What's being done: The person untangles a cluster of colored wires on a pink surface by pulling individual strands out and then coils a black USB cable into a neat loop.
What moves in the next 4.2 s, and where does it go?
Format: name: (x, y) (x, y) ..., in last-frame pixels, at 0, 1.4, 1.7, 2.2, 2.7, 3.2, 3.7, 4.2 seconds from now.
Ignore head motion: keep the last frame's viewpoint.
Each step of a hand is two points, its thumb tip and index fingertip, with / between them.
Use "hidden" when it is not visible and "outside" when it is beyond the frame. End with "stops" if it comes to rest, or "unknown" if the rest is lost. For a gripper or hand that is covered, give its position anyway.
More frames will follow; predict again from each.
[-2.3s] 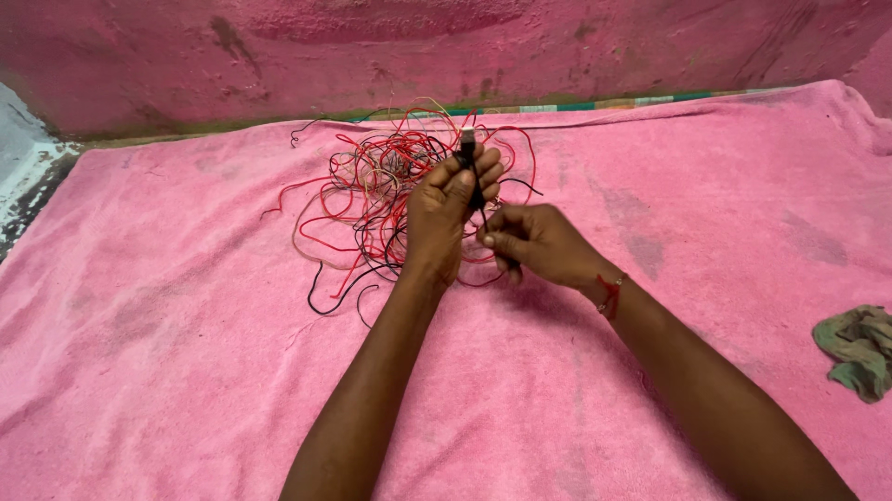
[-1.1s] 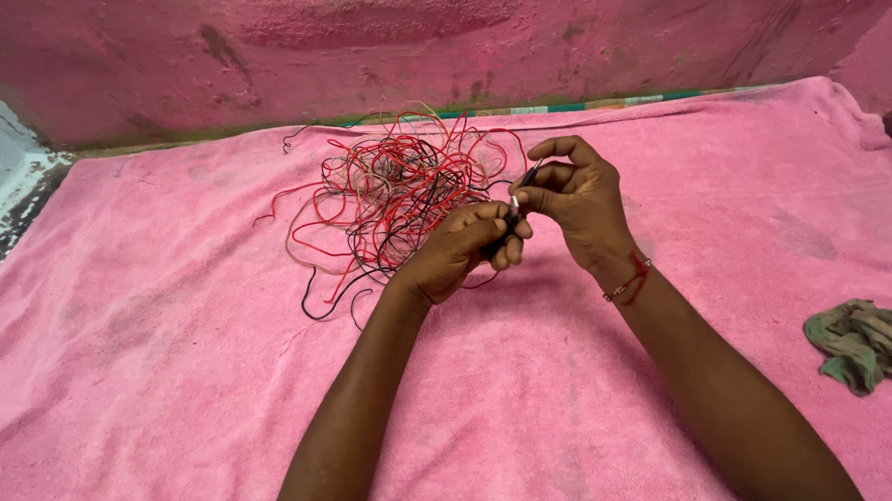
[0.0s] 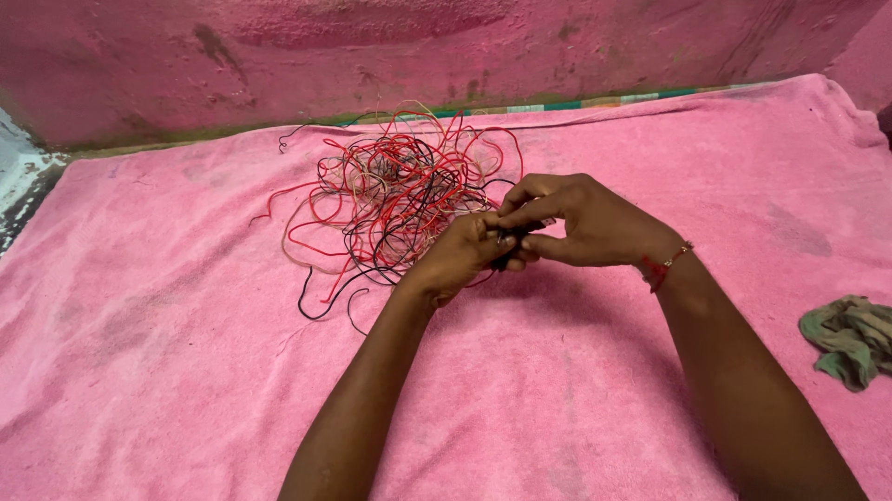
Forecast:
black USB cable: (507, 242) (517, 235) (515, 234) (512, 236) (512, 241) (521, 219) (522, 204) (517, 203)
left hand: (515, 237)/(530, 234) (517, 250)/(540, 215) (520, 253)/(537, 223) (512, 239)/(539, 221) (522, 248)/(528, 240) (517, 213)/(526, 211) (520, 212)/(512, 195) (512, 205)/(505, 178)
right hand: (524, 242)/(493, 223) (528, 241)/(504, 219) (526, 243)/(502, 220) (525, 235)/(506, 221) (520, 245)/(506, 226) (527, 213)/(518, 196) (528, 194)/(522, 176) (525, 193)/(515, 166)

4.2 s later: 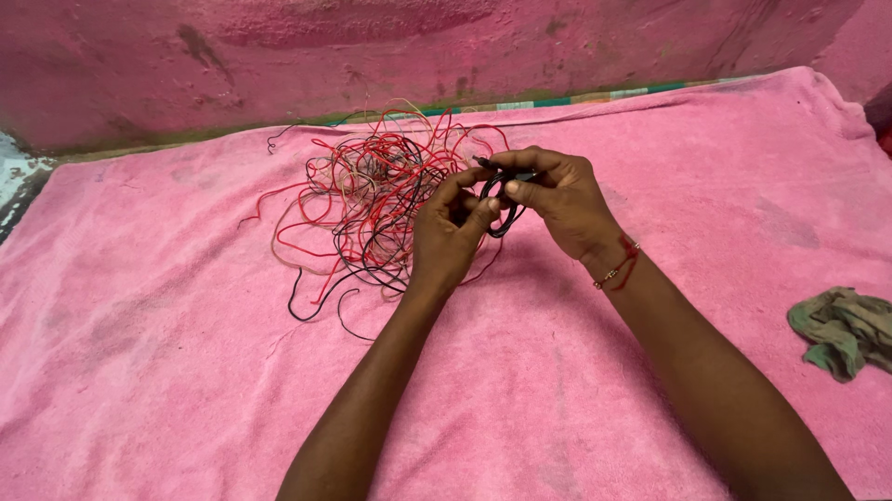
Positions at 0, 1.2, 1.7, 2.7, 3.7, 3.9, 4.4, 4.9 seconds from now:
black USB cable: (502, 199) (477, 200) (480, 201) (474, 214) (482, 205) (482, 212) (484, 221) (479, 206)
left hand: (497, 202)/(489, 175) (493, 209)/(484, 203) (481, 202)/(473, 182) (468, 192)/(472, 192) (441, 188)/(468, 185) (457, 197)/(463, 200) (470, 239)/(469, 204) (478, 210)/(467, 180)
right hand: (509, 189)/(499, 162) (497, 197)/(484, 185) (492, 197)/(491, 180) (481, 210)/(484, 181) (503, 174)/(499, 171) (493, 183)/(490, 174) (479, 200)/(478, 179) (486, 199)/(481, 181)

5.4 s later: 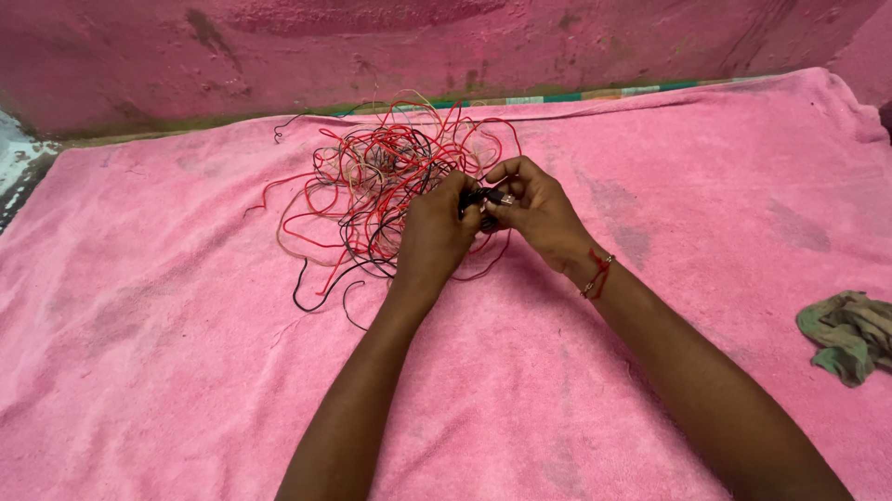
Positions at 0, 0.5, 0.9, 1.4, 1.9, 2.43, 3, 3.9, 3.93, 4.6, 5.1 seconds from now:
black USB cable: (484, 206) (495, 207) (491, 199) (501, 195) (511, 207) (573, 188) (615, 170) (620, 185) stops
tangled cluster of colored wires: (379, 193) (379, 193) (379, 193) (379, 193) (379, 193) (379, 193) (379, 193) (379, 193) (379, 193) (407, 191) (431, 193)
left hand: (478, 201)/(474, 191) (479, 202)/(493, 200) (475, 189)/(485, 197) (483, 187)/(489, 202) (497, 206)/(498, 188) (553, 195)/(552, 176) (598, 181)/(592, 157) (608, 199)/(591, 188) (608, 200)/(594, 181) (489, 188)/(494, 174) (452, 143)/(443, 135)
right hand: (489, 202)/(488, 180) (502, 197)/(499, 172) (505, 200)/(505, 170) (512, 183)/(516, 157) (523, 191)/(517, 182) (583, 169)/(573, 158) (634, 163)/(628, 156) (641, 167)/(639, 163) (641, 165)/(639, 160) (552, 187)/(544, 175) (547, 150)/(542, 125)

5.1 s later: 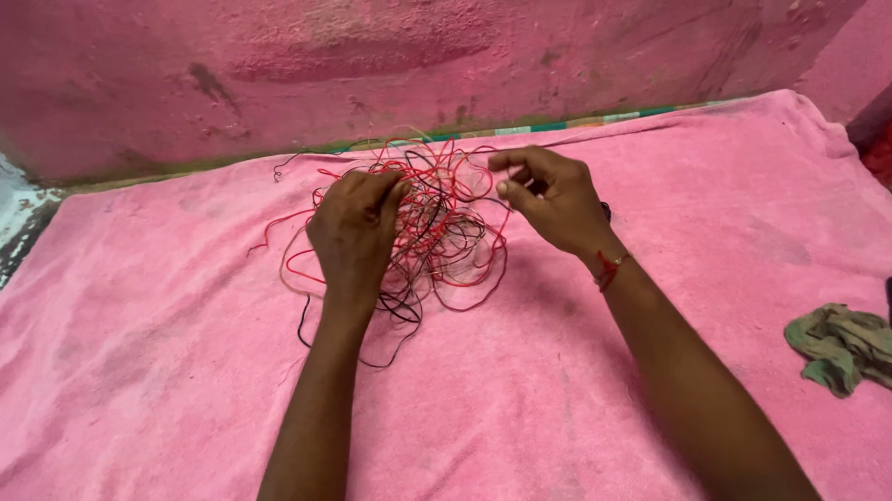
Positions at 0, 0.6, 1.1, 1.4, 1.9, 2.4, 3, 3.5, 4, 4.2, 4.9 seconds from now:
tangled cluster of colored wires: (401, 227) (379, 238) (377, 238) (370, 242) stops
long red wire: hidden (534, 128) (456, 272) (400, 284) (409, 290) (458, 151) (552, 109) (546, 107) (462, 151) (471, 147) (681, 68)
left hand: (406, 186)/(398, 179) (370, 228)/(363, 224) (360, 188)/(359, 174) (399, 208)/(399, 204) (414, 230)/(407, 175) (387, 225)/(385, 196) (247, 217)/(255, 212) (269, 202)/(276, 180) (395, 198)/(373, 184) (395, 203)/(385, 194) (324, 235)/(333, 222)
right hand: (500, 185)/(494, 162) (557, 100)/(551, 97) (465, 174)/(463, 160) (401, 234)/(383, 212) (402, 238)/(399, 220) (474, 144)/(482, 130) (544, 110)/(547, 110) (529, 110)/(528, 110) (456, 161)/(457, 161) (462, 159)/(462, 160) (737, 54)/(734, 59)

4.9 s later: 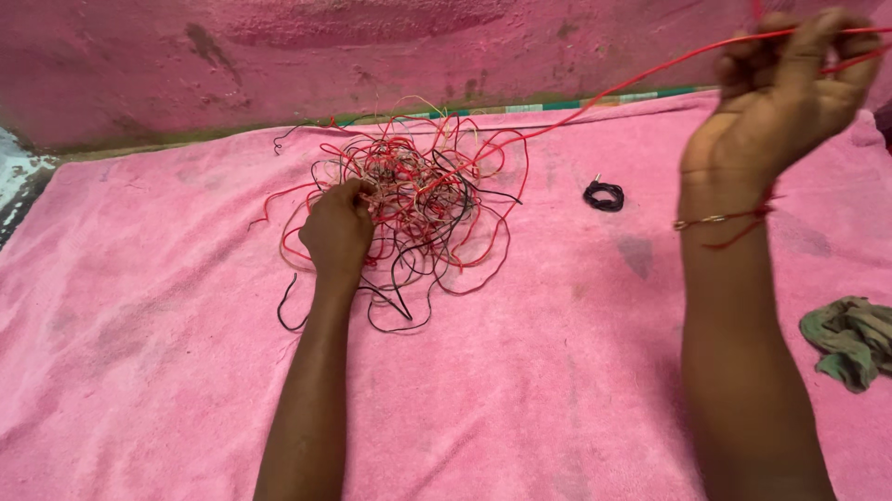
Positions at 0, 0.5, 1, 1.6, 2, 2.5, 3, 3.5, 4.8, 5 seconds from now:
tangled cluster of colored wires: (401, 206) (390, 203) (408, 204) (398, 205) (404, 203) (382, 199) (399, 204) (398, 202) (343, 193) (343, 193)
long red wire: (760, 39) (674, 53) (676, 109) (685, 72) (622, 123) (505, 230) (591, 160) (728, 113) (569, 261) (533, 320)
left hand: (358, 201)/(367, 189) (462, 222)/(468, 171) (382, 156)/(394, 153) (360, 160)/(358, 151) (344, 141)/(356, 143) (464, 163)/(472, 169) (395, 173)/(391, 164) (379, 158)/(380, 150) (416, 221)/(418, 221) (439, 225)/(442, 226)
right hand: (829, 24)/(823, 31) (713, 31)/(710, 35) (732, 34)/(722, 41) (682, 60)/(687, 50) (629, 77)/(624, 75) (442, 206)/(434, 180) (551, 113)/(536, 138) (742, 29)/(708, 63) (539, 184)/(518, 172) (562, 180)/(528, 167)

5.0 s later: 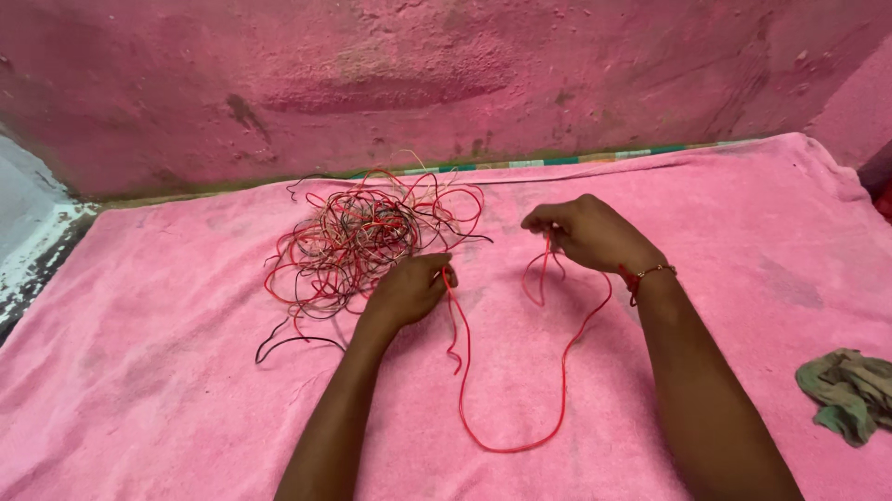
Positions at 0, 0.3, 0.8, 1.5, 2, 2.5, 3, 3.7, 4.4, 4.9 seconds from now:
long red wire: (537, 369) (535, 359) (536, 319) (569, 296) (528, 335) (548, 316) (525, 338) (527, 351) (513, 351) (513, 350)
left hand: (445, 277)/(448, 278) (450, 235)/(460, 245) (472, 264)/(485, 274) (478, 268)/(484, 278) (473, 250)/(472, 241) (465, 250)/(475, 224) (468, 261)/(485, 243) (475, 272)/(482, 282) (481, 259)/(498, 263) (481, 265)/(497, 267)
right hand: (558, 235)/(526, 223) (553, 252)/(509, 231) (522, 231)/(508, 231) (552, 200)/(549, 201) (488, 245)/(475, 251) (493, 231)/(480, 247) (475, 277)/(455, 293) (492, 241)/(475, 234) (492, 252)/(469, 222) (493, 241)/(481, 215)

